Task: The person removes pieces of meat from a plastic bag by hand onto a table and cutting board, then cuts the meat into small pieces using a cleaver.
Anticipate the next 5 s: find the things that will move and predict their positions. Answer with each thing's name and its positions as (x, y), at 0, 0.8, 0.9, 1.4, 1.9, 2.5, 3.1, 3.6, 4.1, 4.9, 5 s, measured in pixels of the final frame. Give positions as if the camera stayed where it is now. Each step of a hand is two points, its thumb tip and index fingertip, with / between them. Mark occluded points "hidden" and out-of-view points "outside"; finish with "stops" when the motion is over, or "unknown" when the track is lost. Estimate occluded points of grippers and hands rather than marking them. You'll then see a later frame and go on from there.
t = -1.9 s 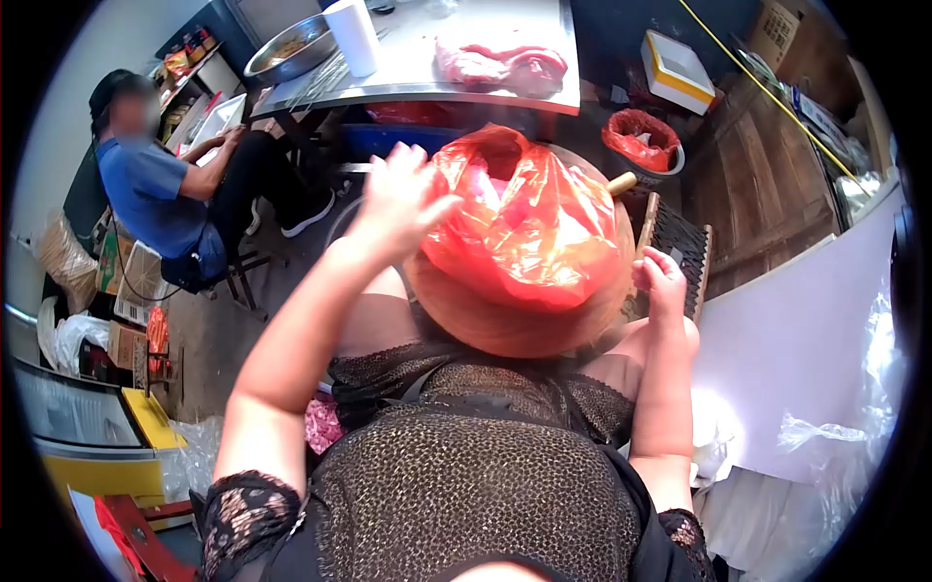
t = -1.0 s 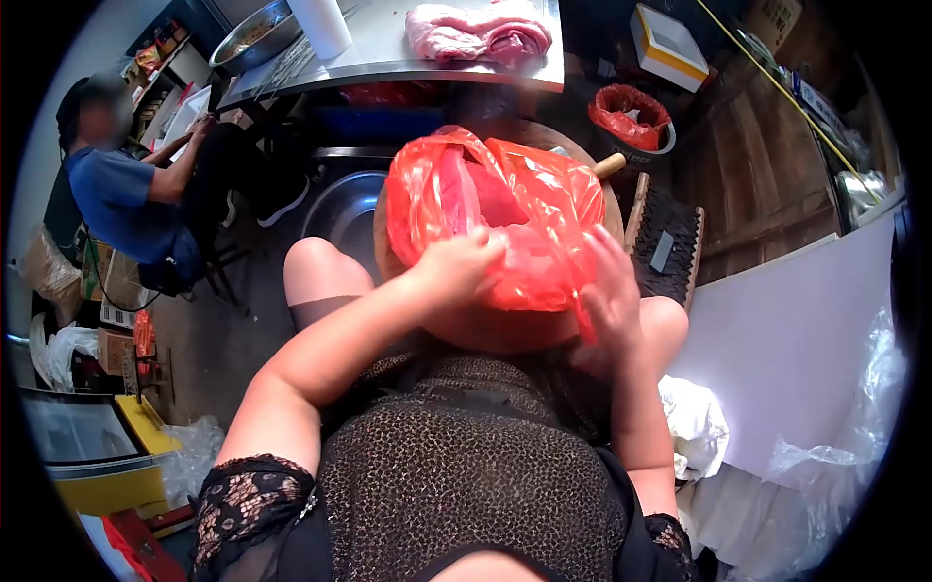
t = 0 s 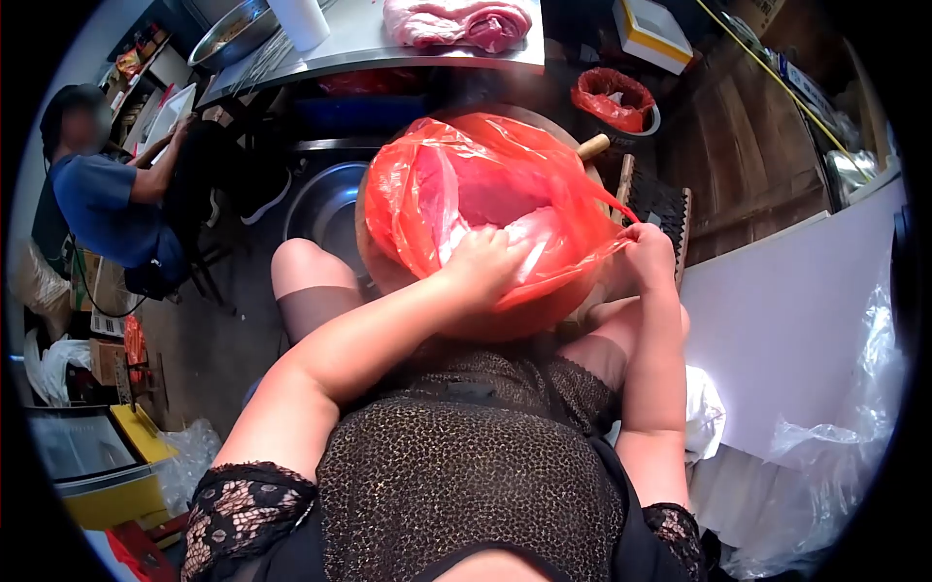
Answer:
red plastic bag: (488, 211) (519, 228) (511, 231) (489, 242) (473, 253) (453, 235) (465, 235) (487, 237) (502, 235) (489, 268) (488, 267)
long strip of raw meat: (495, 226) (495, 171) (435, 127) (351, 171) (279, 63) outside outside stops
thick slab of raw meat: hidden hidden (494, 213) (494, 213) (494, 213) (494, 213) (494, 213) (494, 213) (537, 224) (516, 282) (514, 281)
left hand: (514, 278)/(523, 243) (429, 179)/(426, 142) (363, 149)/(366, 111) (302, 158)/(306, 129) unknown
right hand: (629, 238)/(623, 236) (654, 267)/(648, 269) (659, 273)/(652, 276) (642, 288)/(637, 291) (617, 284)/(618, 294) (615, 272)/(612, 276) (613, 267)/(612, 270) (635, 224)/(643, 209) (627, 252)/(644, 223) (607, 278)/(615, 250) (607, 282)/(615, 256)

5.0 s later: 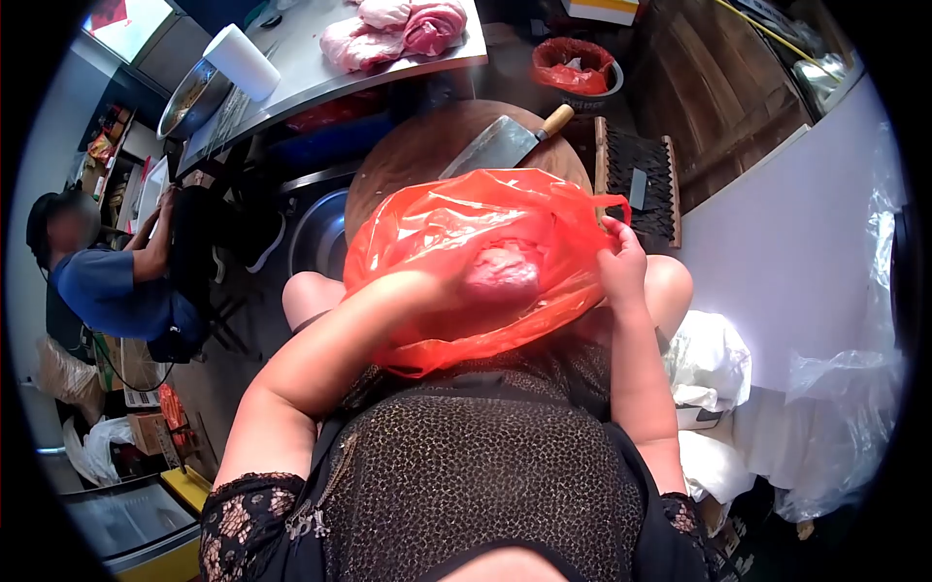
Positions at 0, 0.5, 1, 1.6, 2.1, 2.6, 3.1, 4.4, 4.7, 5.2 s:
red plastic bag: (478, 262) (490, 252) (493, 249) (497, 253) (483, 237) (472, 256) (518, 234) (477, 258) stops
thick slab of raw meat: (501, 271) (457, 262) (457, 262) (457, 262) (457, 262) (457, 262) (457, 262) (478, 265) stops
pale strip of fat: hidden hidden hidden (452, 195) (249, 271) (380, 101) (612, 27) hidden hidden hidden
left hand: (479, 297)/(493, 242) (531, 218)/(534, 213) (531, 203)/(529, 204) (409, 180)/(411, 154) (229, 297)/(205, 260) (336, 138)/(309, 98) (569, 39)/outside (441, 290)/(454, 243) (444, 307)/(448, 275) (461, 269)/(462, 241)
right hand: (600, 249)/(602, 221) (609, 215)/(617, 181) (607, 213)/(608, 187) (601, 206)/(605, 180) (601, 206)/(601, 184) (597, 222)/(596, 202) (594, 217)/(592, 199) (595, 219)/(595, 210) (593, 219)/(594, 210) (595, 237)/(637, 202)

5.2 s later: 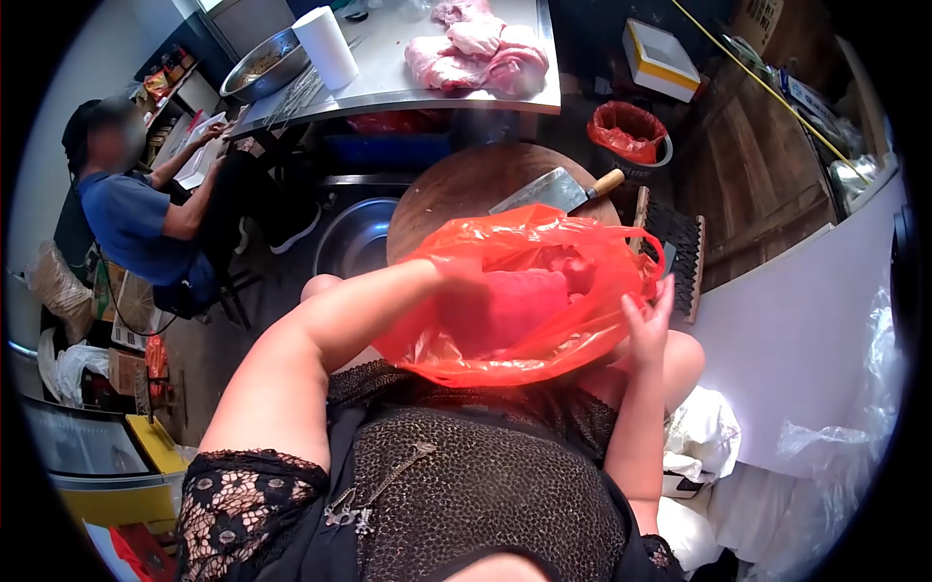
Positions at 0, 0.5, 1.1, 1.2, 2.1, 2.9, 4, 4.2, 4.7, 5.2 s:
red plastic bag: (513, 298) (540, 286) (557, 296) (557, 293) (535, 327) (528, 243) (512, 311) (512, 311) (512, 311) (502, 281)
thick slab of raw meat: (510, 306) (510, 308) (484, 257) (470, 252) (413, 200) (391, 361) (442, 28) (437, 25) (447, 46) (447, 46)
left hand: (497, 301)/(501, 276) (530, 316)/(530, 294) (476, 277)/(496, 229) (463, 267)/(478, 223) (379, 218)/(404, 173) (224, 347)/(284, 308) (456, 68)/(456, 35) (453, 68)/(456, 36) (516, 318)/(525, 316) (572, 289)/(586, 280)
right hand: (625, 298)/(667, 273) (538, 338)/(540, 323) (578, 263)/(562, 243) (583, 256)/(568, 239) (501, 322)/(504, 300) (517, 353)/(507, 321) (564, 123)/(557, 114) (626, 200)/(620, 180) (647, 303)/(693, 282) (615, 319)/(611, 309)

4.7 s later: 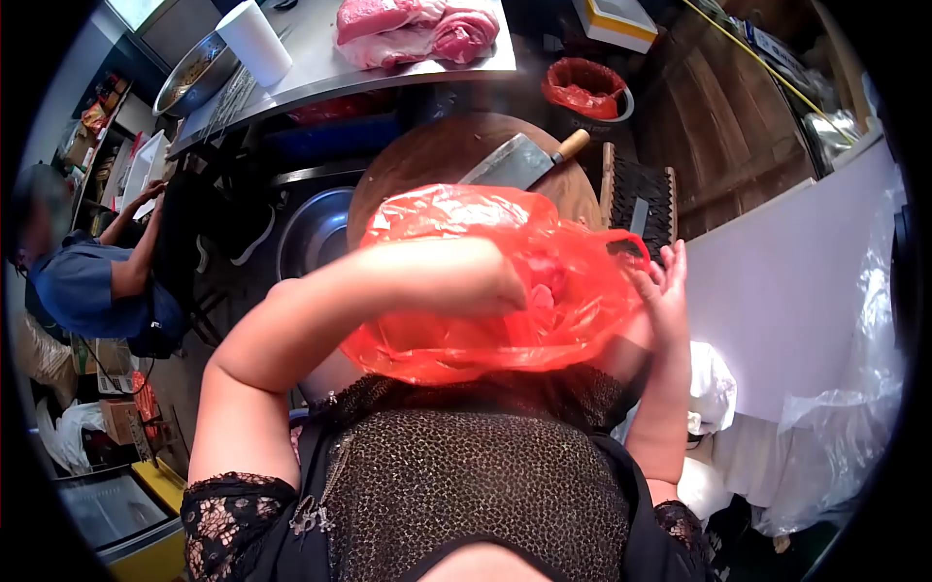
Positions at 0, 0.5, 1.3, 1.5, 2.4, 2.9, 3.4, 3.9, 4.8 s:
red plastic bag: (495, 291) (475, 263) (482, 289) (473, 294) (491, 280) (520, 287) (504, 277) (523, 292) (501, 286)
fist-sized chunk of raw meat: (543, 287) (553, 253) (501, 265) (479, 264) (494, 66) (440, 162) (432, 162) stops
left hand: (502, 316)/(511, 310) (549, 261)/(562, 251) (501, 254)/(508, 254) (485, 240)/(494, 241) (478, 9)/outside (422, 182)/(423, 158) (570, 312)/(567, 312) (531, 249)/(545, 237) (493, 277)/(499, 266)
right hand: (634, 274)/(676, 244) (600, 291)/(594, 281) (628, 273)/(632, 255) (604, 278)/(608, 257) (634, 322)/(628, 310) (639, 312)/(636, 297) (622, 323)/(616, 301) (638, 315)/(636, 287) (611, 315)/(608, 294)

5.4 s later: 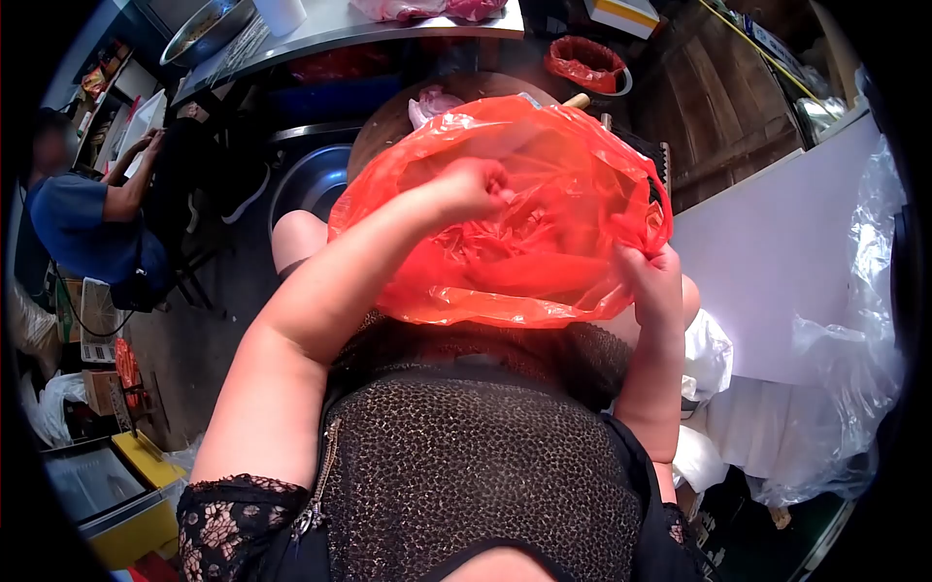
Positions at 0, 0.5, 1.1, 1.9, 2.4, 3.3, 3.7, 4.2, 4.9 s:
red plastic bag: (502, 215) (499, 214) (471, 177) (187, 517) (226, 567) outside outside outside hidden
small fatty meat scrap: (501, 194) (335, 153) hidden hidden hidden hidden (208, 306) (455, 174) (455, 188)
cleaver with wooden handle: (565, 105) (565, 105) (565, 105) (565, 105) (565, 105) (565, 105) (565, 105) (565, 105) (476, 103)
left hand: (504, 202)/(505, 197) (348, 106)/(358, 98) (486, 163)/(493, 128) (179, 519)/(178, 509) (243, 558)/(248, 563) (315, 534)/(316, 527) (214, 309)/(196, 268) (460, 175)/(462, 173) (456, 187)/(451, 172)
right hand: (621, 241)/(616, 218) (625, 239)/(623, 220) (447, 190)/(433, 168) (500, 193)/(493, 182) (458, 207)/(460, 195) (470, 232)/(465, 219) (556, 191)/(554, 182) (554, 213)/(553, 204) (569, 109)/(561, 96)

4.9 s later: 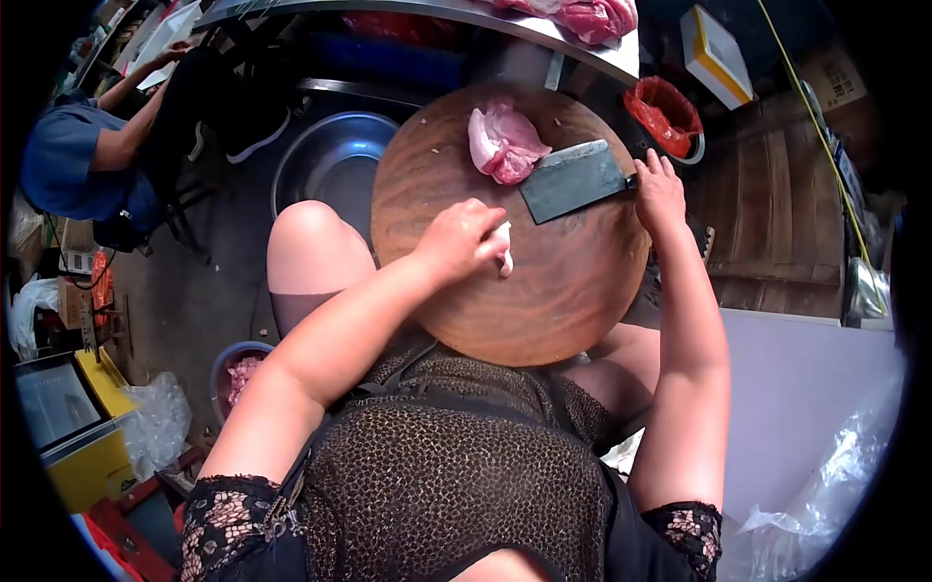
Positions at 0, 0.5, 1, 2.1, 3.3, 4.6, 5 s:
fist-sized chunk of raw meat: (505, 143) (505, 143) (505, 143) (505, 143) (505, 143) (510, 143) (488, 153)
small fatty meat scrap: (501, 247) (491, 240) (479, 255) (472, 250) (465, 227) (497, 235) hidden
cleaver with wooden handle: (574, 182) (586, 217) (521, 275) (483, 276) (430, 193) (569, 261) (568, 250)
left hand: (501, 240)/(501, 218) (488, 224)/(476, 222) (463, 267)/(475, 262) (467, 257)/(476, 249) (450, 273)/(465, 262) (497, 150)/(487, 111) (484, 156)/(475, 136)
right hand: (647, 180)/(643, 161) (632, 263)/(644, 252) (553, 342)/(554, 311) (526, 342)/(532, 326) (471, 252)/(476, 252) (590, 330)/(589, 315) (585, 308)/(585, 302)

